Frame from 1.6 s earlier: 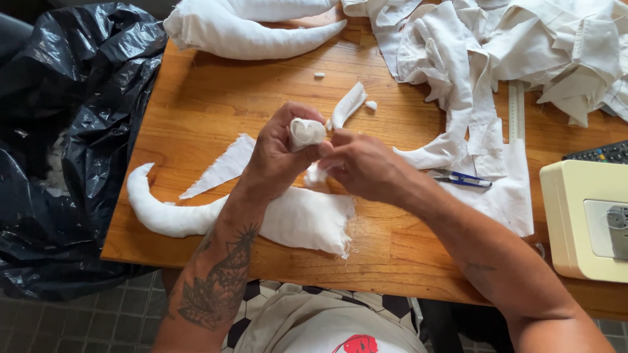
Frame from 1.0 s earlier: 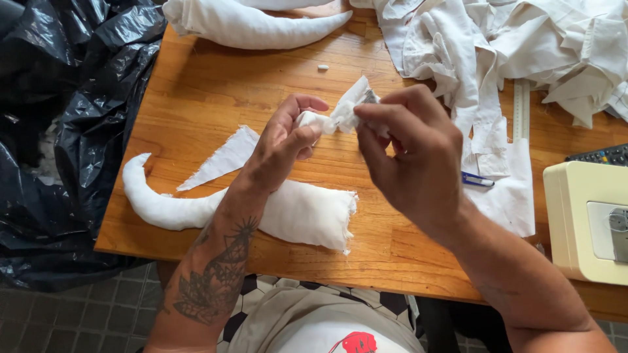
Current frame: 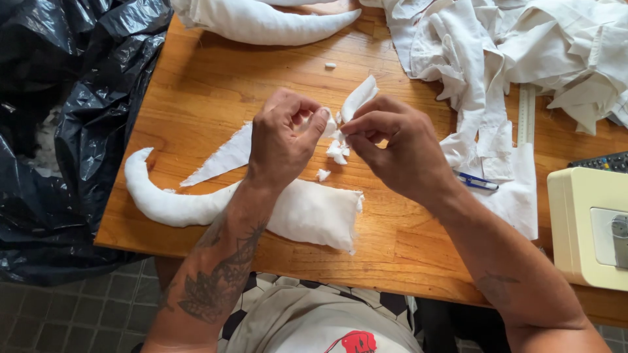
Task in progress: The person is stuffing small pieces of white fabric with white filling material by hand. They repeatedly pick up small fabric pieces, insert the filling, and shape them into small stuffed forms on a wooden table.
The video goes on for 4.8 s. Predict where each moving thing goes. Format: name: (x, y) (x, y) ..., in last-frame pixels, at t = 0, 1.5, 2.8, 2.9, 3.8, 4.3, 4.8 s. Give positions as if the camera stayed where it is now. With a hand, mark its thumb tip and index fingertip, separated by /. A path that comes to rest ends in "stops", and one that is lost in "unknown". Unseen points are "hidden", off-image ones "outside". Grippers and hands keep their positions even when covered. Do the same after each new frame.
small white fabric horn sleeve: (327, 124) (336, 127) (335, 129) (336, 129) (316, 109) (320, 110) (334, 123)
crumpled white fabric scrap: (338, 152) (338, 152) (338, 152) (338, 152) (326, 142) (319, 137) (325, 143)
left hand: (323, 110)/(320, 112) (332, 127)/(330, 114) (332, 124)/(336, 114) (338, 126)/(338, 116) (317, 105)/(307, 101) (321, 112)/(308, 112) (318, 121)/(328, 129)
right hand: (350, 135)/(345, 127) (339, 136)/(343, 130) (354, 130)/(335, 122) (350, 130)/(334, 119) (347, 162)/(336, 161) (339, 138)/(322, 124) (348, 142)/(337, 141)

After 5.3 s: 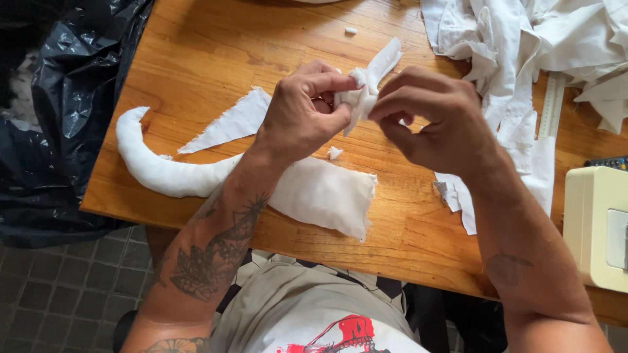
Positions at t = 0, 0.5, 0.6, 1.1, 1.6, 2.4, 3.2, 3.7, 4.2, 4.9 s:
small white fabric horn sleeve: (349, 92) (352, 99) (351, 100) (360, 103) (361, 98) (368, 101) (363, 99) (363, 106) (367, 100) (356, 95)
left hand: (349, 106)/(361, 84) (355, 107)/(368, 82) (352, 109)/(366, 82) (363, 113)/(377, 88) (356, 104)/(348, 96) (360, 105)/(354, 113) (363, 100)/(353, 107) (361, 109)/(356, 113) (356, 93)/(352, 99) (363, 112)/(367, 84)
right hand: (378, 112)/(370, 119) (353, 101)/(354, 101) (356, 104)/(352, 102) (360, 106)/(364, 105) (353, 108)/(371, 104) (362, 104)/(366, 100) (360, 99)/(363, 93) (355, 115)/(378, 99) (364, 101)/(367, 92) (361, 103)/(367, 102)

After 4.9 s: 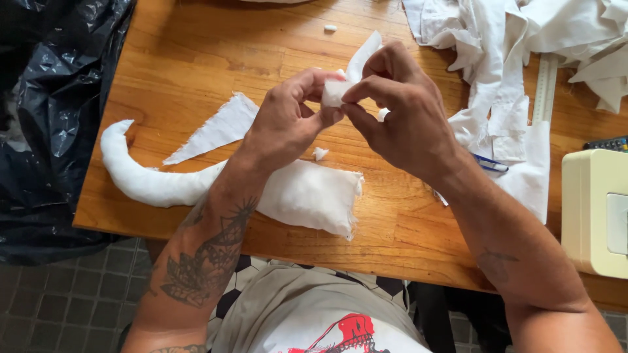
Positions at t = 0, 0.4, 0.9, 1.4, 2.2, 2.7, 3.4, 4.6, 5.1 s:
small white fabric horn sleeve: (335, 94) (339, 97) (336, 97) (338, 95) (356, 75) (342, 77) (341, 83) (333, 66) (322, 72)
left hand: (344, 110)/(347, 81) (349, 123)/(351, 91) (351, 113)/(347, 105) (335, 98)/(360, 91) (350, 113)/(342, 62) (323, 83)/(320, 57) (318, 77)/(317, 64) (303, 72)/(312, 38) (307, 68)/(330, 64)
right hand: (340, 102)/(345, 101) (339, 117)/(349, 89) (350, 107)/(354, 97) (328, 131)/(347, 122) (353, 72)/(351, 71) (327, 94)/(343, 100) (327, 99)/(331, 89) (344, 94)/(328, 76) (334, 104)/(317, 95)

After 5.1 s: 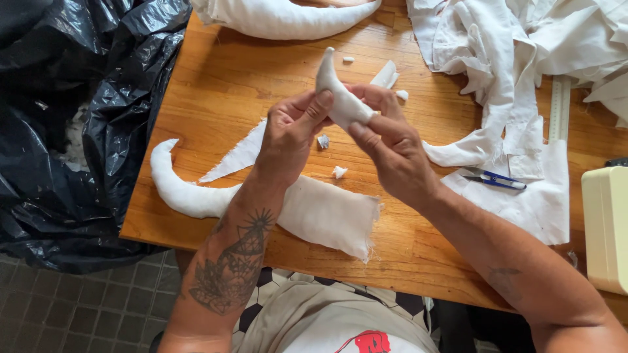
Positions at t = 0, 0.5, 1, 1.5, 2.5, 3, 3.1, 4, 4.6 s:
small white fabric horn sleeve: (341, 100) (350, 124) (364, 145) (356, 140) (361, 136) (360, 142) (360, 144) (353, 143) (363, 104)
left hand: (329, 97)/(349, 92) (352, 112)/(351, 126) (358, 127)/(367, 150) (359, 124)/(363, 129) (356, 121)/(364, 144) (364, 120)/(358, 148) (361, 123)/(352, 153) (364, 129)/(346, 153) (362, 126)/(367, 112)
right hand: (353, 127)/(337, 120) (368, 102)/(358, 106) (363, 120)/(378, 128) (355, 126)/(346, 103) (360, 121)/(351, 117) (358, 147)/(359, 124) (357, 144)/(364, 130) (355, 143)/(360, 127) (368, 128)/(376, 120)

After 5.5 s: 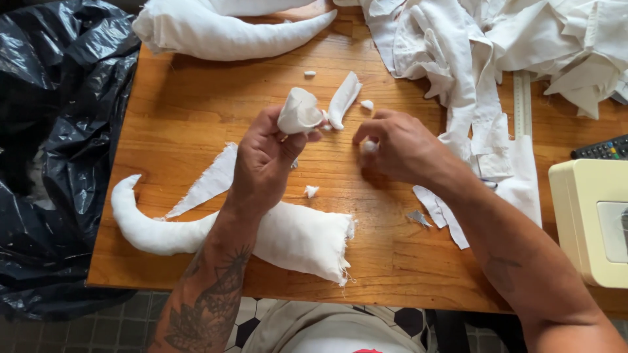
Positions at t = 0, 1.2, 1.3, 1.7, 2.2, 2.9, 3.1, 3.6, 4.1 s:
small white fabric horn sleeve: (299, 112) (321, 135) (320, 136) (327, 138) (319, 146) (249, 109) (247, 108) (269, 118) (288, 123)
white filling wad: (369, 147) (324, 119) (319, 120) hidden hidden hidden hidden hidden hidden
small frayed white scrap: (311, 191) (311, 191) (311, 191) (311, 191) (311, 191) (311, 191) (311, 191) (323, 189) (335, 186)
left hand: (304, 135)/(304, 113) (317, 155)/(332, 141) (319, 156)/(335, 142) (298, 156)/(305, 118) (307, 137)/(295, 156) (235, 114)/(241, 123) (234, 114)/(241, 126) (259, 118)/(256, 133) (282, 123)/(276, 127)
right hand: (360, 161)/(354, 148) (344, 145)/(320, 130) (343, 161)/(316, 137) (326, 157)/(327, 151) (330, 141)/(327, 145) (319, 66)/(322, 67) (285, 90)/(286, 80) (309, 205)/(311, 205) (333, 208)/(331, 204)

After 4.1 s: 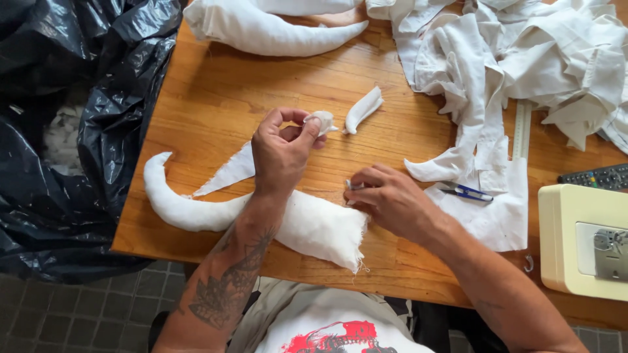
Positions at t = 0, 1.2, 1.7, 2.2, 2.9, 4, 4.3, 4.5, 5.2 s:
small white fabric horn sleeve: (320, 123) (333, 130) (331, 132) (337, 120) (337, 118) (325, 123) (321, 116) stops
left hand: (315, 121)/(308, 125) (329, 127)/(330, 126) (325, 125)/(325, 121) (336, 133)/(335, 128) (334, 129)/(332, 126) (314, 117)/(310, 118) (310, 114)/(304, 113) (306, 112)/(302, 111) (295, 107)/(295, 107)
right hand: (348, 203)/(347, 199) (330, 143)/(330, 125) (338, 142)/(322, 114) (341, 132)/(338, 111) (341, 130)/(340, 133) (413, 109)/(421, 79) (429, 207)/(429, 195) (418, 220)/(424, 209) (365, 167)/(365, 160)

